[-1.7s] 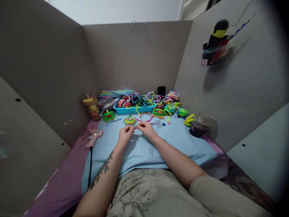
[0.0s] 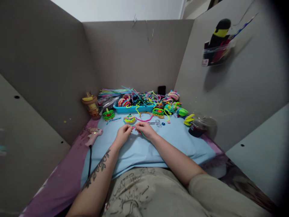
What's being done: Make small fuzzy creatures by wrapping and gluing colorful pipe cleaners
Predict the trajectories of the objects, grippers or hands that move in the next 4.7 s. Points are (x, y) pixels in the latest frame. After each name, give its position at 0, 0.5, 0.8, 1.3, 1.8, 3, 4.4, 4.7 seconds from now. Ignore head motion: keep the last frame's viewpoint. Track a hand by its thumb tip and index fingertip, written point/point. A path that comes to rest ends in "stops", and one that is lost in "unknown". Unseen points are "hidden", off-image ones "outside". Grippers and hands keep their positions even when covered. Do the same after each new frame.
long teal pipe cleaner: (142, 134) (141, 138) (141, 140) (138, 140) (138, 139) (145, 141) (142, 136) (142, 137)

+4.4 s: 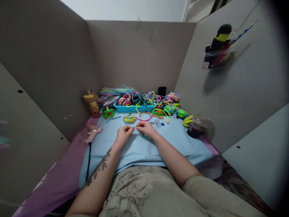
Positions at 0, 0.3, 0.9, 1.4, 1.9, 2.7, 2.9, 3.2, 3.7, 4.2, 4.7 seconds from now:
long teal pipe cleaner: (141, 135) (141, 136) (140, 134) (138, 132) (136, 131) (140, 138) stops
left hand: (134, 129)/(134, 131) (134, 128)/(133, 130) (133, 126)/(132, 129) (133, 127)/(133, 129) (133, 128)/(133, 131) (133, 126)/(133, 129) (133, 126)/(132, 128) (133, 126)/(133, 128) (134, 126)/(132, 125) (135, 127)/(133, 132) (134, 127)/(132, 131)

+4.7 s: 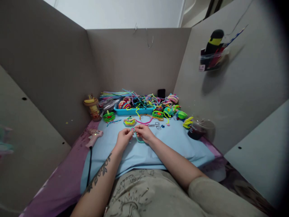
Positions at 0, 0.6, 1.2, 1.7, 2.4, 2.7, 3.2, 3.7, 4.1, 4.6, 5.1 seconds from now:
left hand: (134, 130)/(133, 135) (135, 131)/(135, 132) (133, 130)/(133, 133) (133, 129)/(133, 133) (131, 128)/(131, 131) (132, 130)/(132, 134) (136, 133)/(136, 128) (135, 133)/(136, 130) (135, 132)/(134, 127) stops

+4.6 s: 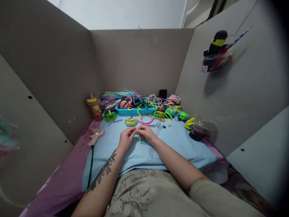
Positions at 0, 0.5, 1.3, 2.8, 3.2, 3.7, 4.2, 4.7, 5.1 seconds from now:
long teal pipe cleaner: (142, 142) (142, 142) (142, 140) (148, 143) (148, 146) (151, 147) (150, 147) (151, 147) (147, 145)
short pink pipe cleaner piece: (136, 130) (136, 129) hidden (144, 125) (148, 126) stops
left hand: (136, 132)/(136, 129) (135, 132)/(135, 127) (136, 131)/(136, 133) (132, 128)/(132, 134) (135, 130)/(135, 135) (136, 135)/(135, 133) (134, 134)/(134, 132) stops
right hand: (136, 130)/(137, 132) (137, 129)/(139, 132) (137, 131)/(138, 134) (144, 128)/(143, 126) (136, 131)/(138, 133) (137, 133)/(137, 134) (135, 132)/(136, 133) (136, 131)/(137, 132) (161, 126)/(160, 125)

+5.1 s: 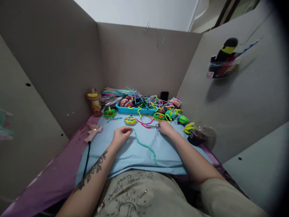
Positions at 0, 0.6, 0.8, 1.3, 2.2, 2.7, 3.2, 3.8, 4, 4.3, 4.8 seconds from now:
long teal pipe cleaner: (145, 145) (143, 142) (142, 141) (140, 138) (144, 134) (147, 131) (150, 131) (149, 132) (155, 129) stops
small metal scissors: (154, 126) (151, 128) (148, 130) (136, 137) (138, 135) (137, 136) (137, 136) (137, 136) (138, 136) (139, 136) (143, 132)
right hand: (161, 127)/(160, 127) (155, 131)/(156, 132) (147, 133)/(145, 141) (136, 131)/(134, 149) (135, 138)/(140, 147) (135, 135)/(138, 147) (137, 133)/(138, 148) (137, 135)/(137, 149) (137, 133)/(139, 147) (140, 134)/(143, 146) (143, 136)/(144, 143)

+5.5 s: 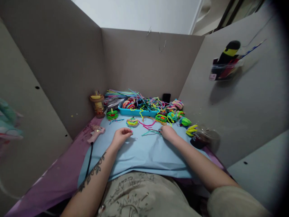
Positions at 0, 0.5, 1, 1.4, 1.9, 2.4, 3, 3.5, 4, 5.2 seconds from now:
small teal pipe cleaner coil: (132, 133) (135, 134) (135, 133) (135, 133) (136, 136) (136, 138) (137, 142) (135, 133) (132, 132) (136, 133)
left hand: (134, 133)/(132, 132) (136, 137)/(134, 135) (136, 135)/(133, 133) (135, 134)/(133, 132) (136, 136)/(134, 134) (137, 140)/(135, 137) (138, 144)/(137, 142) (135, 134)/(132, 133) (134, 133)/(129, 129) (136, 134)/(134, 133)
right hand: (161, 131)/(160, 133) (137, 132)/(134, 131) (138, 134)/(133, 132) (137, 135)/(132, 132) (137, 135)/(135, 136) (137, 137)/(137, 138) (138, 143)/(138, 139) (137, 133)/(137, 133) (137, 133)/(134, 130) (137, 133)/(137, 135)

